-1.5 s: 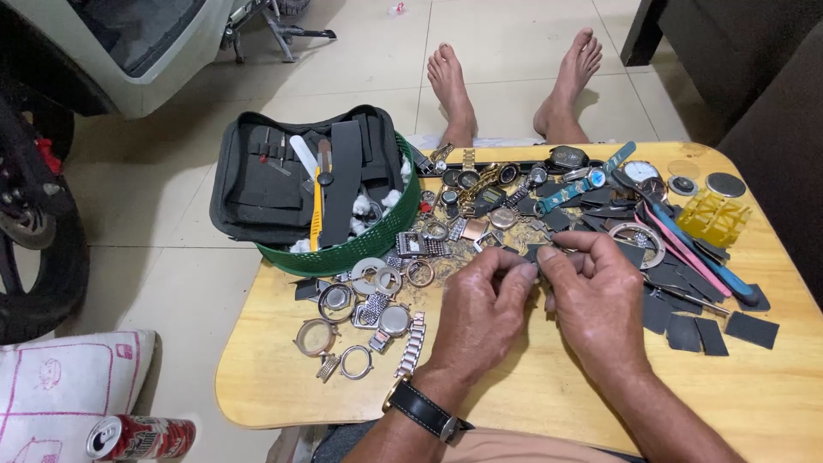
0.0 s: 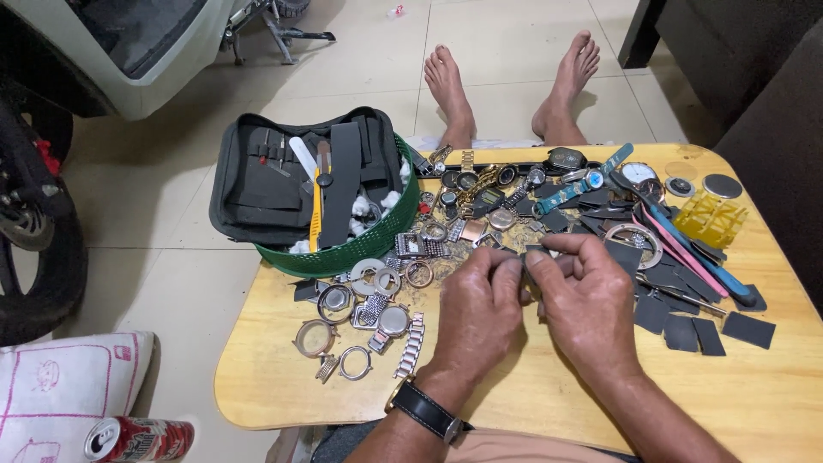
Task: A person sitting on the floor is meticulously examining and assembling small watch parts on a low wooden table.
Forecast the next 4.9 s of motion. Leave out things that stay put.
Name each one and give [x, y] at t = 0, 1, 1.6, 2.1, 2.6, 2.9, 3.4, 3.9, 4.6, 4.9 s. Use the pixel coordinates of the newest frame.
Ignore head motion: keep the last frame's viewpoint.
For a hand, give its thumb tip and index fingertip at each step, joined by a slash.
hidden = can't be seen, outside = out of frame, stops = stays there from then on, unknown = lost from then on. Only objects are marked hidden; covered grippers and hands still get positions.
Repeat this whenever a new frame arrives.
right hand: [535, 260]/[546, 244] [540, 244]/[550, 234] [539, 247]/[547, 234] [533, 250]/[545, 233] [539, 255]/[548, 236] [534, 261]/[546, 242] [540, 251]/[547, 237] [543, 248]/[549, 235] stops

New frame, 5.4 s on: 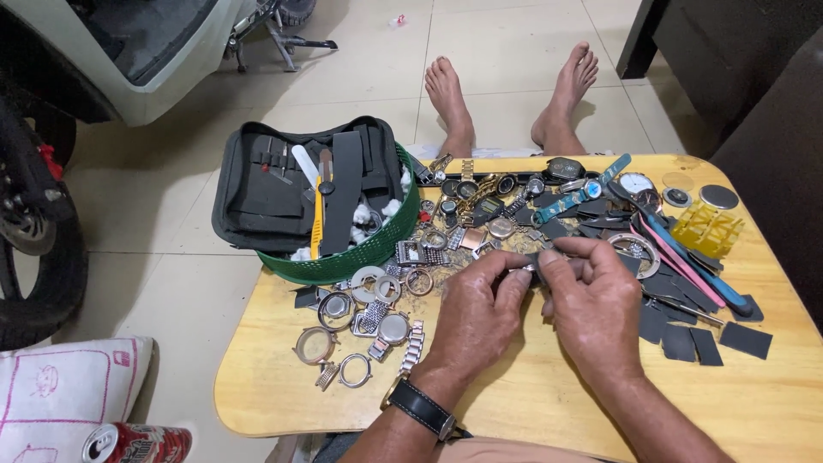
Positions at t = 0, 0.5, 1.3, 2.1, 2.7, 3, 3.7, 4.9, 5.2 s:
left hand: [524, 277]/[534, 272] [511, 279]/[507, 238] [511, 282]/[508, 253] [511, 281]/[508, 260] [509, 282]/[507, 261] [510, 284]/[509, 261] [510, 282]/[509, 256] stops
right hand: [546, 262]/[555, 245] [539, 261]/[548, 245] [541, 265]/[547, 248] [541, 272]/[550, 251] [537, 274]/[546, 252] [536, 271]/[543, 251] [538, 259]/[538, 242] stops

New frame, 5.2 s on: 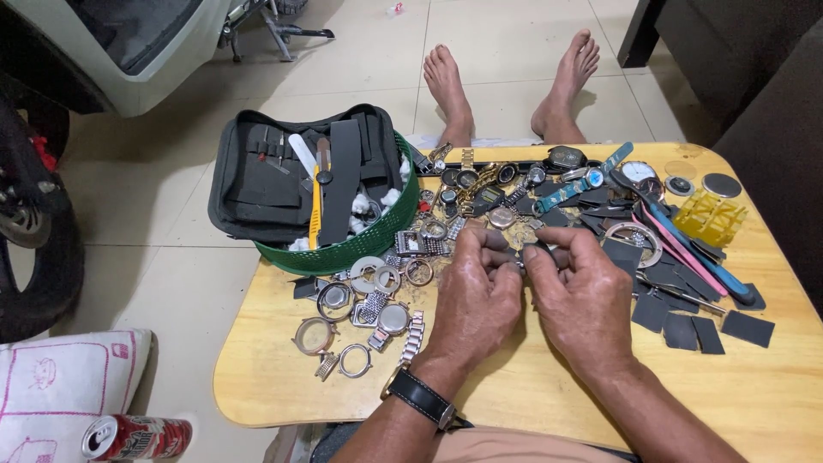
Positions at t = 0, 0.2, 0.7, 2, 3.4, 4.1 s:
left hand: [507, 271]/[506, 245] [505, 270]/[506, 243] [514, 266]/[529, 259] [523, 265]/[525, 265] stops
right hand: [536, 251]/[542, 234] [538, 258]/[544, 240] [549, 243]/[555, 231] [545, 247]/[553, 231] [547, 239]/[558, 221] [540, 248]/[549, 227]

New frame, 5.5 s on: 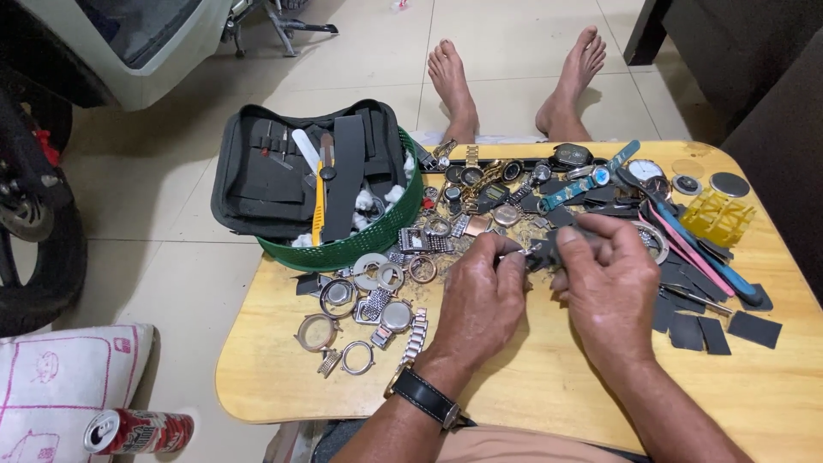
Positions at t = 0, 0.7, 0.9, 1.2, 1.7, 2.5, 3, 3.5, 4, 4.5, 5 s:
right hand: [574, 233]/[583, 217] [547, 246]/[557, 230] [550, 241]/[559, 225] [551, 239]/[559, 223] [554, 240]/[560, 225] [552, 240]/[555, 224] [560, 237]/[562, 223] [552, 239]/[560, 223] [548, 240]/[553, 224] [550, 238]/[554, 224] [556, 244]/[563, 228]

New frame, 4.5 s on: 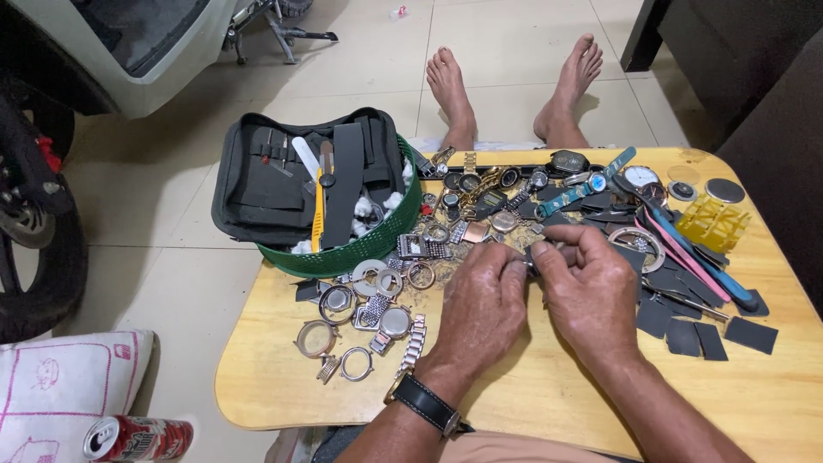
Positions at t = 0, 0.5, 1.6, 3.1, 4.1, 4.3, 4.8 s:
small dark gray sandpaper piece: [530, 255] [537, 257] [546, 257] [543, 256] [533, 255] [528, 266] [526, 265]
right hand: [548, 245]/[552, 231] [554, 250]/[561, 235] [567, 242]/[571, 228] [568, 237]/[575, 227] [549, 240]/[553, 230] [538, 247]/[545, 236] [538, 252]/[541, 242]

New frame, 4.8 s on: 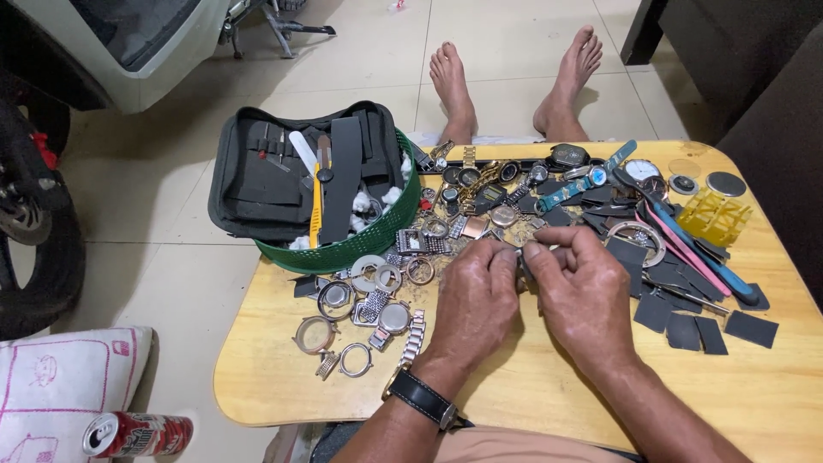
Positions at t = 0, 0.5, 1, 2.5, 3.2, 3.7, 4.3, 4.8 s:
right hand: [537, 247]/[541, 237] [540, 240]/[545, 230] [543, 239]/[546, 229] [560, 236]/[563, 226] [539, 241]/[543, 229] [534, 247]/[539, 235] [540, 245]/[545, 236] [533, 246]/[538, 235]

